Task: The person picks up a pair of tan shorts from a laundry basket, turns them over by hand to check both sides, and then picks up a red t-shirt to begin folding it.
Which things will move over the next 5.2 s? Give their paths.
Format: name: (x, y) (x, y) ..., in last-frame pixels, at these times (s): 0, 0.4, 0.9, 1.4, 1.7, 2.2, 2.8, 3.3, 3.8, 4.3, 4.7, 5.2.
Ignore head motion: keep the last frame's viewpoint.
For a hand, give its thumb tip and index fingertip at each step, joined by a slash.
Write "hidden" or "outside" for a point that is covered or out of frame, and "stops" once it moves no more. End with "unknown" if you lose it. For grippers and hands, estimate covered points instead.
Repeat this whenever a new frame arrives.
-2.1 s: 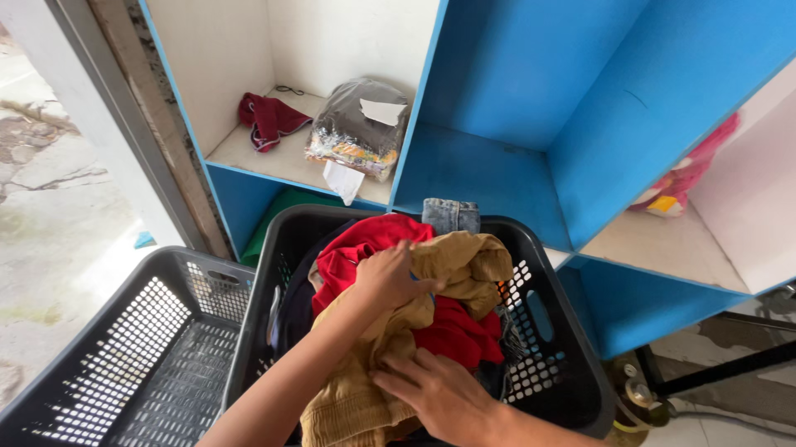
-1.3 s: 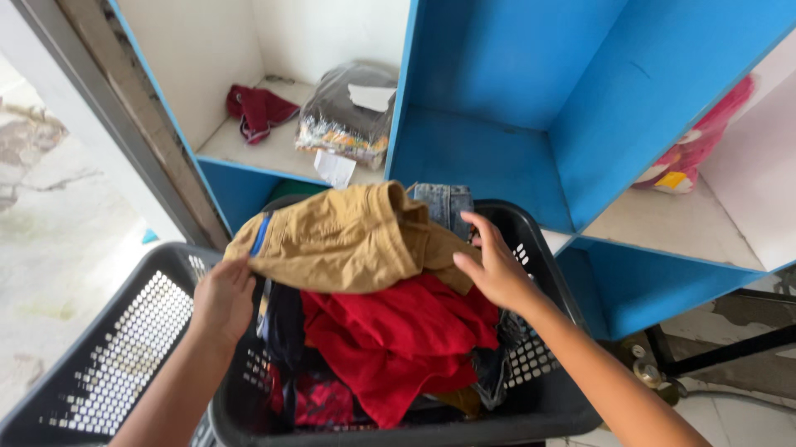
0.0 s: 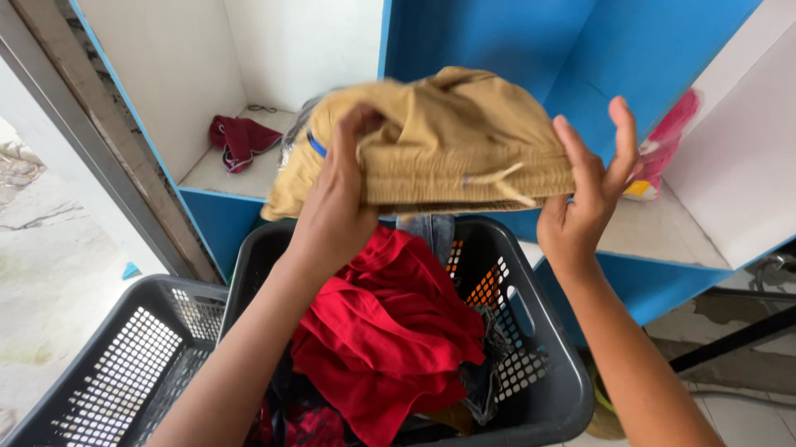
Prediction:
tan shorts with elastic waistband: (429, 147) (393, 295) (381, 320) (369, 327) (400, 320) (416, 294) (410, 323) (390, 317) (373, 313) (365, 309) (372, 318) (405, 308)
left hand: (365, 193)/(371, 123) (366, 354)/(358, 308) (350, 314)/(365, 305) (339, 305)/(363, 308) (400, 366)/(371, 288) (381, 279)/(404, 278) (362, 274)/(356, 265) (356, 311)/(351, 308) (354, 297)/(353, 295) (336, 300)/(342, 304) (335, 294)/(351, 281) (356, 352)/(340, 279)
right hand: (575, 172)/(560, 125) (428, 360)/(427, 300) (435, 268)/(423, 277) (410, 341)/(402, 292) (447, 316)/(427, 295) (420, 313)/(434, 290) (471, 300)/(465, 298) (421, 305)/(428, 303) (372, 336)/(381, 313) (366, 347)/(355, 331) (371, 349)/(385, 322) (452, 281)/(462, 273)

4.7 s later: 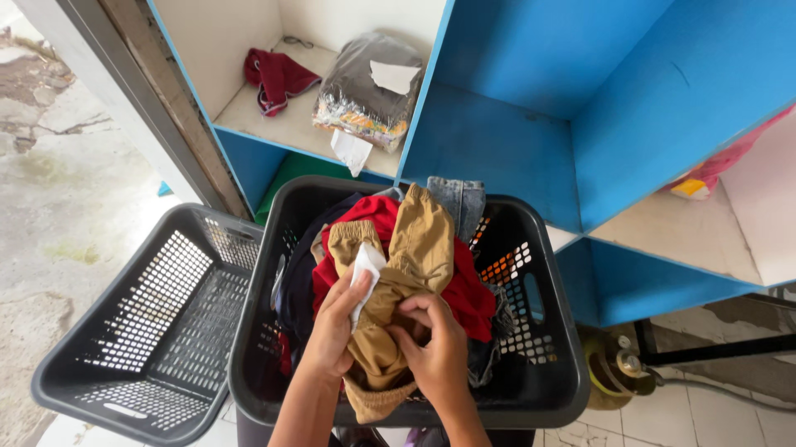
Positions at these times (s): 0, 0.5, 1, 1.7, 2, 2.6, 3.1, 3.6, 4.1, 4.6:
tan shorts with elastic waistband: (396, 298) (429, 293) (423, 304) (405, 286) (421, 285) (458, 303) (468, 310) (436, 293) (423, 294) (447, 221)
left hand: (363, 273)/(378, 257) (377, 326)/(367, 254) (419, 309)/(368, 256) (372, 264)/(389, 265) (395, 260)/(413, 263) (460, 288)/(416, 256) (463, 345)/(436, 342) (403, 280)/(410, 283) (396, 260)/(409, 271) (436, 131)/(447, 145)
right hand: (392, 325)/(408, 303) (479, 275)/(491, 270) (450, 280)/(469, 275) (411, 321)/(415, 314) (424, 303)/(447, 279) (513, 287)/(492, 262) (545, 290)/(528, 288) (428, 307)/(448, 293) (434, 296)/(436, 286) (462, 175)/(480, 149)

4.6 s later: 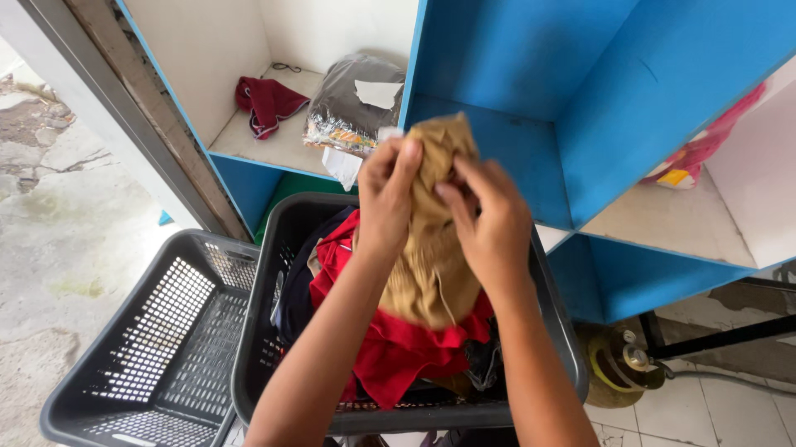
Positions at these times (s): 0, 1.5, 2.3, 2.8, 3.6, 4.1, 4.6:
tan shorts with elastic waistband: (430, 230) (447, 231) (444, 249) (449, 263) (442, 254) (438, 249) (448, 254)
left hand: (412, 147)/(424, 159) (426, 257)/(414, 244) (410, 265)/(426, 257) (435, 279)/(416, 270) (387, 268)/(402, 270) (434, 304)/(420, 264) (413, 318)/(390, 245)
right hand: (439, 185)/(454, 160) (433, 267)/(449, 249) (433, 286)/(436, 279) (474, 295)/(462, 289) (416, 291)/(426, 283) (430, 268)/(433, 275) (494, 260)/(492, 256)

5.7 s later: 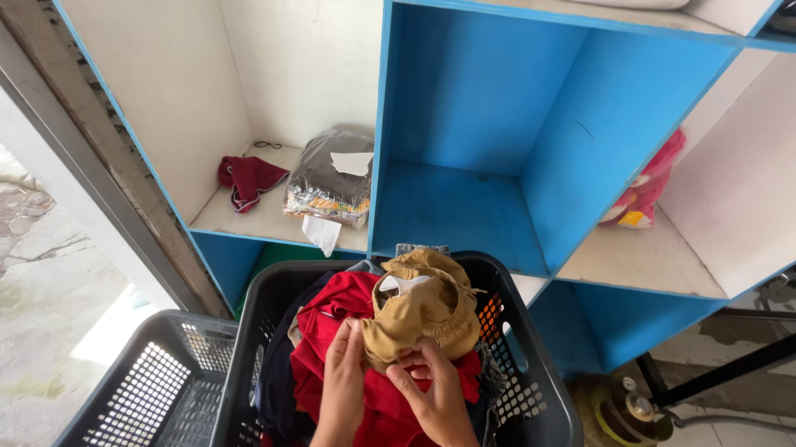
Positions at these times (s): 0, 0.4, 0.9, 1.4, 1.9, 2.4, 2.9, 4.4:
tan shorts with elastic waistband: (420, 308) (425, 317) (409, 321) (387, 323) (403, 320) (414, 323) (419, 326) (400, 331)
left hand: (354, 327)/(371, 326) (397, 330)/(409, 340) (350, 326)/(364, 327) (314, 330)/(338, 324) (350, 346)/(349, 338) (374, 349)/(371, 323) (381, 351)/(380, 326) (343, 369)/(335, 361)
right hand: (392, 362)/(404, 351) (430, 339)/(421, 338) (388, 320)/(397, 313) (363, 322)/(357, 323) (371, 345)/(384, 323) (422, 332)/(405, 318) (423, 328)/(409, 327) (398, 343)/(413, 341)

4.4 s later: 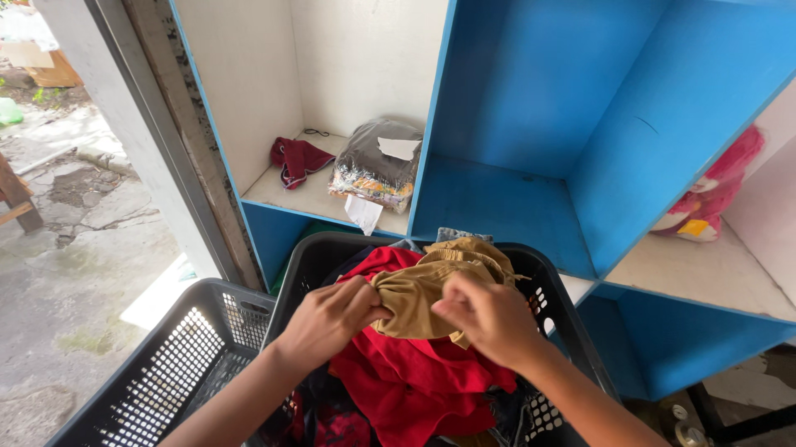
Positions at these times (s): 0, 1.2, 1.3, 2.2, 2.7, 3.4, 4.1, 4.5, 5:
tan shorts with elastic waistband: (442, 288) (451, 289) (450, 292) (436, 294) (435, 293) (440, 294) (411, 293) (430, 298) (441, 309)
left hand: (383, 317)/(376, 308) (394, 298)/(385, 298) (390, 296)/(383, 296) (349, 272)/(344, 276) (346, 270)/(347, 266) (402, 336)/(387, 283) (260, 272)/(242, 254) (439, 342)/(420, 272) (402, 273)/(419, 268)
right hand: (437, 302)/(452, 303) (445, 294)/(435, 270) (446, 291)/(434, 281) (428, 287)/(427, 296) (406, 299)/(388, 293) (441, 271)/(426, 277) (460, 315)/(476, 280) (470, 309)/(468, 268) (518, 275)/(541, 230)

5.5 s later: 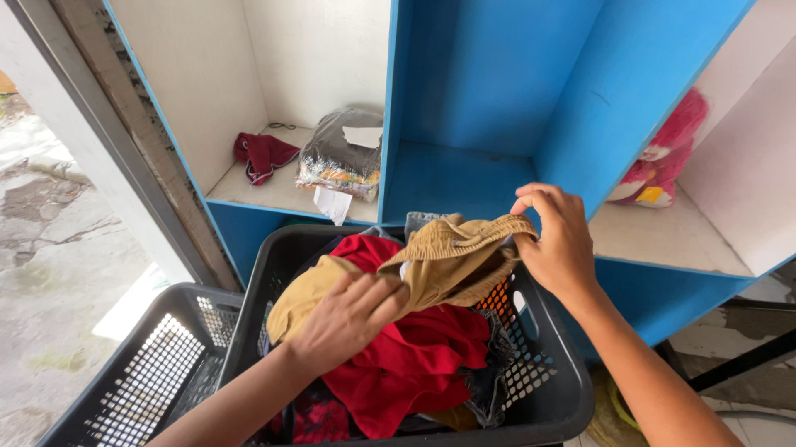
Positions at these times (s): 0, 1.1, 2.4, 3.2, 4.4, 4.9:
tan shorts with elastic waistband: (417, 267) (386, 336) (379, 322) (400, 305) (423, 321) (421, 327)
left hand: (385, 319)/(395, 289) (408, 238)/(402, 243) (342, 240)/(360, 228) (393, 278)/(380, 253) (402, 230)/(421, 238) (402, 239)/(414, 240)
right hand: (516, 231)/(517, 213) (440, 297)/(417, 297) (397, 299)/(402, 288) (437, 228)/(431, 239) (433, 283)/(441, 279) (429, 302)/(437, 283)

